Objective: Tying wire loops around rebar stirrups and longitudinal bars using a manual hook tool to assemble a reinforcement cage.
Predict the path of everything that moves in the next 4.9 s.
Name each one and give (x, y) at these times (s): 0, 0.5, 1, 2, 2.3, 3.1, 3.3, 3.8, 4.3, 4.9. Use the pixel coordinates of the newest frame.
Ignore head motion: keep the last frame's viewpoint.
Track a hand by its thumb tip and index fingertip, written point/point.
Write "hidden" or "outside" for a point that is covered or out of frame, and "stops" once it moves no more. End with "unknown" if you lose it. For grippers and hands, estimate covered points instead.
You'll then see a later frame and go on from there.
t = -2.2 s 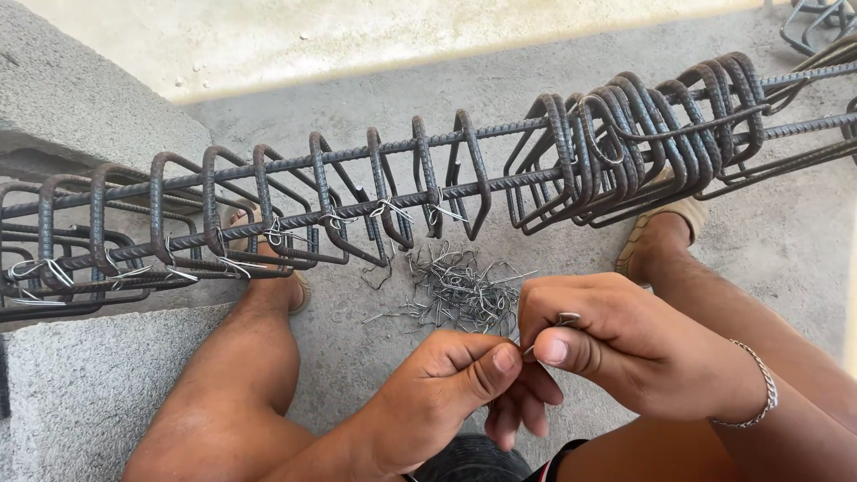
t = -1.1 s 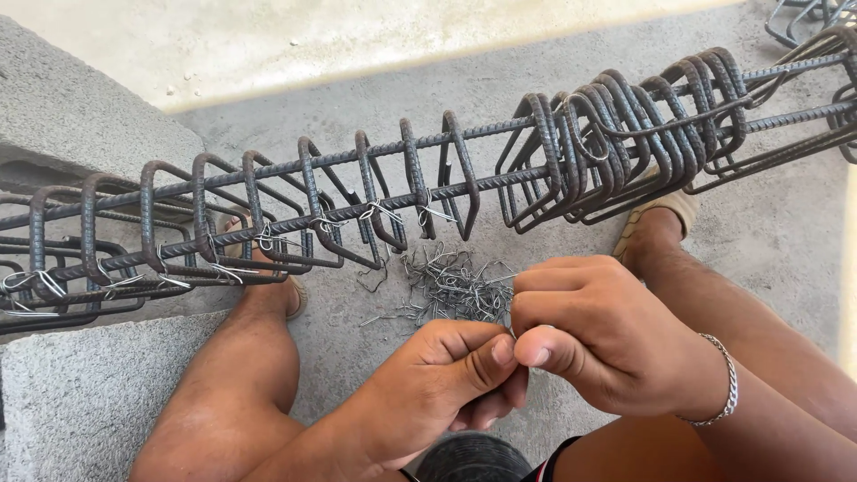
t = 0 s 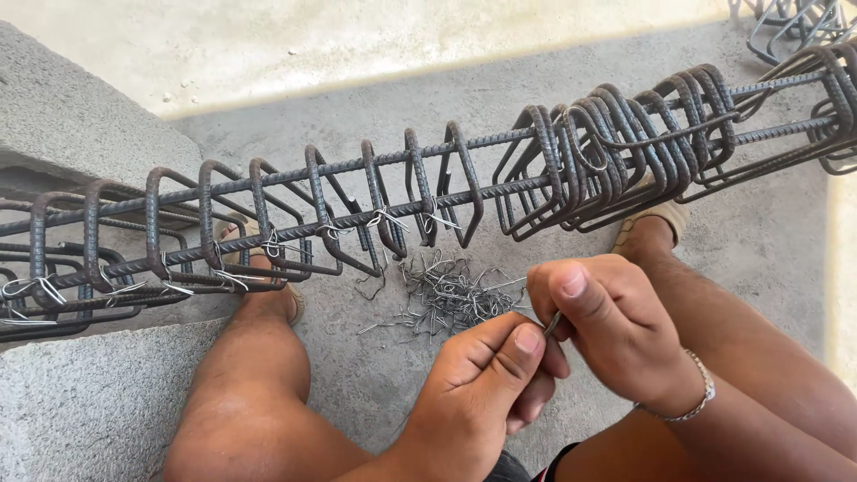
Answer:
looped tie wire: (550, 325) (574, 330) (570, 348) (587, 319) (566, 312) (576, 322) (563, 343) (586, 307) (598, 318) (625, 372)
left hand: (532, 335)/(558, 371) (533, 363)/(562, 391) (531, 368)/(567, 404) (523, 364)/(562, 399) (525, 360)/(544, 392) (519, 337)/(511, 379) (518, 343)/(511, 383) (550, 371)/(547, 347) (559, 405)/(542, 409) (590, 475)/(555, 476)
right hand: (571, 268)/(568, 339) (575, 327)/(557, 312) (586, 345)/(577, 349) (603, 314)/(596, 314) (572, 313)/(570, 333) (553, 330)/(575, 336) (545, 348)/(568, 352) (593, 282)/(585, 297) (602, 299)/(586, 320) (662, 329)/(631, 365)

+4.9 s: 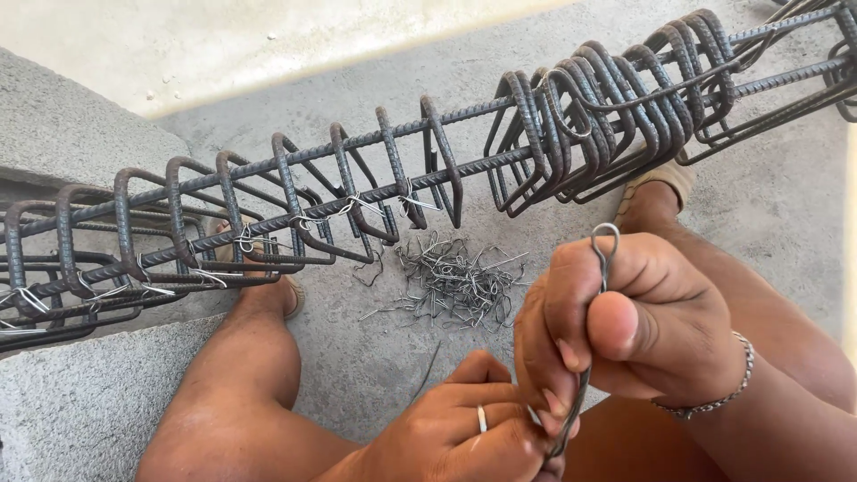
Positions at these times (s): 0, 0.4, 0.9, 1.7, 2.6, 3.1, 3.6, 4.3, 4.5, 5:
looped tie wire: (588, 355) (542, 282) (531, 280) (534, 254) (518, 250) (505, 268) (455, 290) (430, 279) (388, 244) (444, 206)
left hand: (564, 463)/(528, 466) (503, 368)/(508, 336) (490, 339)/(488, 348) (483, 323)/(505, 323) (497, 322)/(510, 331) (491, 326)/(504, 333) (462, 325)/(478, 346) (417, 303)/(425, 295) (389, 252)/(398, 256) (446, 184)/(435, 207)
right hand: (607, 308)/(586, 348) (535, 316)/(522, 293) (511, 313)/(507, 294) (533, 241)/(515, 234) (515, 246)/(503, 231) (501, 255)/(496, 252) (461, 297)/(457, 299) (446, 300)/(434, 268) (538, 170)/(531, 126) (540, 150)/(548, 92)

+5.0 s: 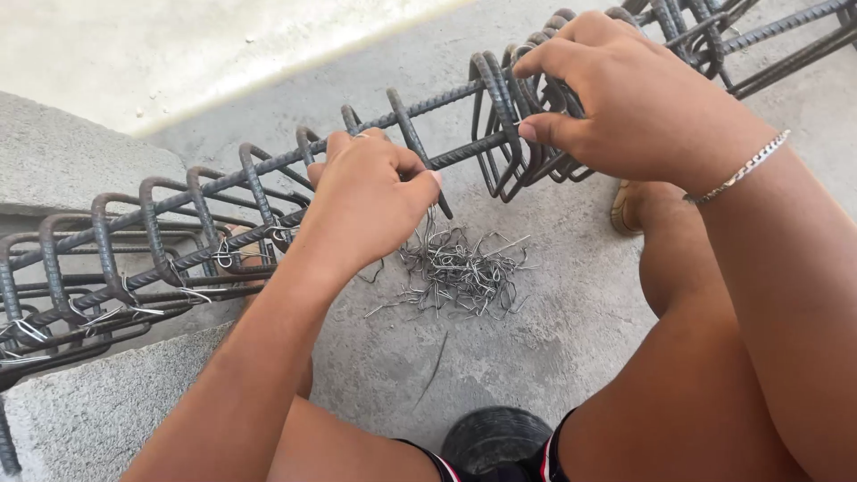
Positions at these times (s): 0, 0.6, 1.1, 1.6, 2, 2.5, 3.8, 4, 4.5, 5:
looped tie wire: (431, 201) (435, 148) (446, 144) (418, 185) (444, 154) (445, 151) hidden hidden (415, 168) (430, 173)
rebar hook tool: (676, 40) (623, 40) (592, 67) (583, 93) (574, 120) (552, 112) (385, 324) (350, 379) (368, 352) (425, 308)
left hand: (429, 179)/(422, 203) (419, 153)/(423, 159) (422, 172)/(430, 172) (417, 202)/(420, 198) (423, 201)/(423, 199) (428, 197)/(427, 200) (434, 153)/(444, 169) (470, 179)/(470, 187) (462, 203)/(433, 197) (411, 164)/(421, 136)
right hand: (527, 130)/(529, 65) (533, 141)/(531, 49) (589, 81)/(558, 39) unknown

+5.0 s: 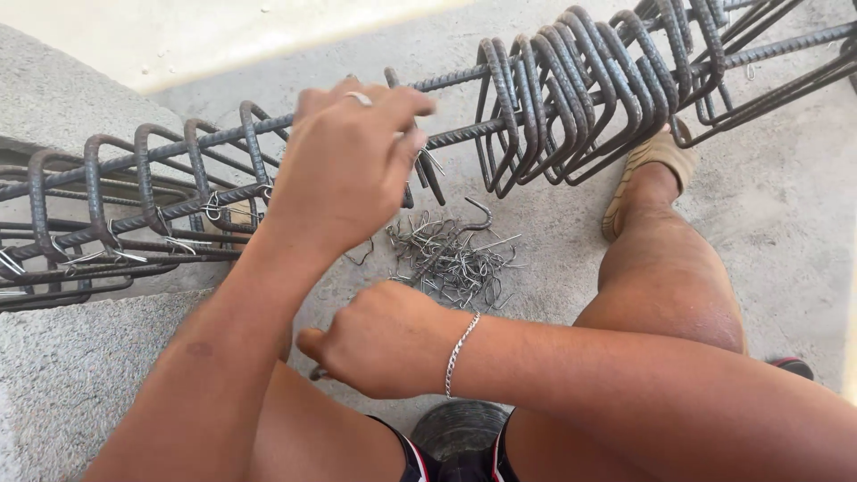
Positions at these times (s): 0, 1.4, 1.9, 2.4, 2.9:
rebar hook tool: (408, 284) (474, 309) (473, 312) (481, 309) (477, 306)
left hand: (414, 144)/(427, 118) (426, 154)/(418, 80) (435, 175)/(409, 85) (376, 97)/(362, 75) (368, 106)/(372, 112)
right hand: (328, 368)/(325, 341) (410, 389)/(413, 382) (410, 389)/(415, 380) (424, 378)/(431, 372) (420, 376)/(426, 367)

